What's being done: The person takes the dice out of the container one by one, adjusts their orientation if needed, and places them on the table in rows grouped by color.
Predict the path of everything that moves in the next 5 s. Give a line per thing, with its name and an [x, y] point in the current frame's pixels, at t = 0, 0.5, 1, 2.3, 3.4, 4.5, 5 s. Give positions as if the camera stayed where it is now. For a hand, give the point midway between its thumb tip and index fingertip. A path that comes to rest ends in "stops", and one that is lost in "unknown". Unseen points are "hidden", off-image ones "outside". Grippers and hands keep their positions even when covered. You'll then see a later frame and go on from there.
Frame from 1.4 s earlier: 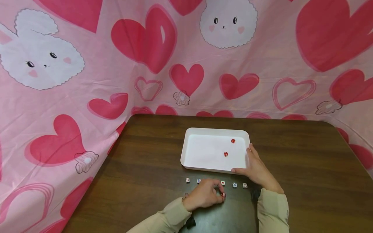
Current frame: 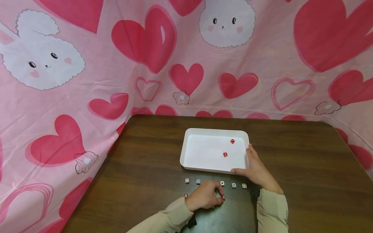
left hand: [223, 202] [223, 203] [222, 202] [221, 190] [223, 144] [224, 149] [226, 156]

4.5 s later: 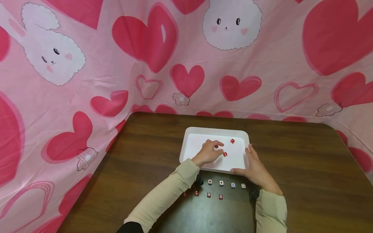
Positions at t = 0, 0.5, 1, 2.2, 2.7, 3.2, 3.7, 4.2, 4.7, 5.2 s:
left hand: [224, 149] [226, 156] [226, 158] [225, 162] [225, 162] [224, 161] [223, 158] stops

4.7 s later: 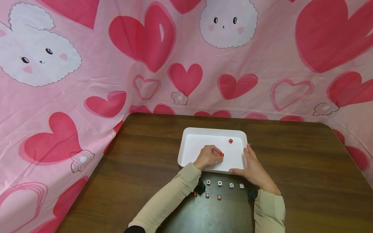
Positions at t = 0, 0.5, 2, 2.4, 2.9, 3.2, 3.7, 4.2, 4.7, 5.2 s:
red die: [221, 155] [222, 154] [219, 153] [219, 152] [218, 151] [219, 153] [221, 156] [221, 157] [224, 162] [227, 169]
left hand: [223, 158] [223, 158] [221, 156] [221, 156] [220, 155] [221, 157] [223, 161] [223, 161] [225, 167] [229, 174]

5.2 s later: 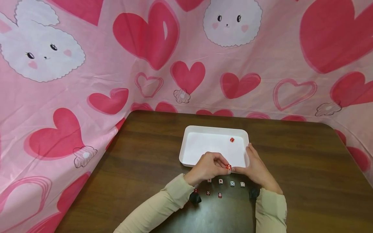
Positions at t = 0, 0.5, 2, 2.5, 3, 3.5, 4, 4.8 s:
red die: [229, 168] [232, 174] [233, 191] [233, 193] stops
left hand: [231, 172] [233, 179] [234, 196] [234, 198] [234, 200] [234, 200] [234, 200] [232, 186]

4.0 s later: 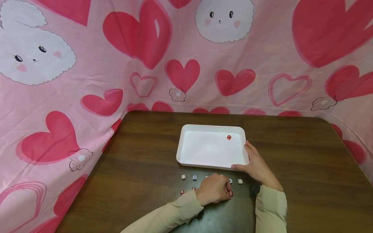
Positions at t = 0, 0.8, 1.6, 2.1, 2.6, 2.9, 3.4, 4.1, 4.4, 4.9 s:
left hand: [231, 199] [229, 185] [219, 146] [224, 122] [230, 117] [231, 123] [230, 127] [230, 135] [230, 136] [230, 139]

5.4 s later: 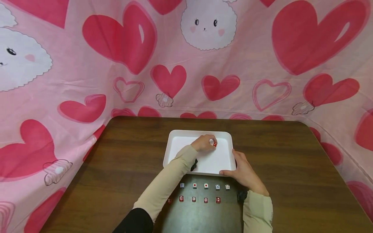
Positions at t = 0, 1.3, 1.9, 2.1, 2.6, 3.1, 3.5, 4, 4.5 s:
red die: [215, 144] [214, 145] [212, 141] [212, 140] [212, 136] [213, 136] [212, 141] [214, 152] [215, 161]
left hand: [216, 147] [215, 147] [213, 144] [213, 142] [214, 138] [215, 138] [214, 144] [216, 155] [216, 164]

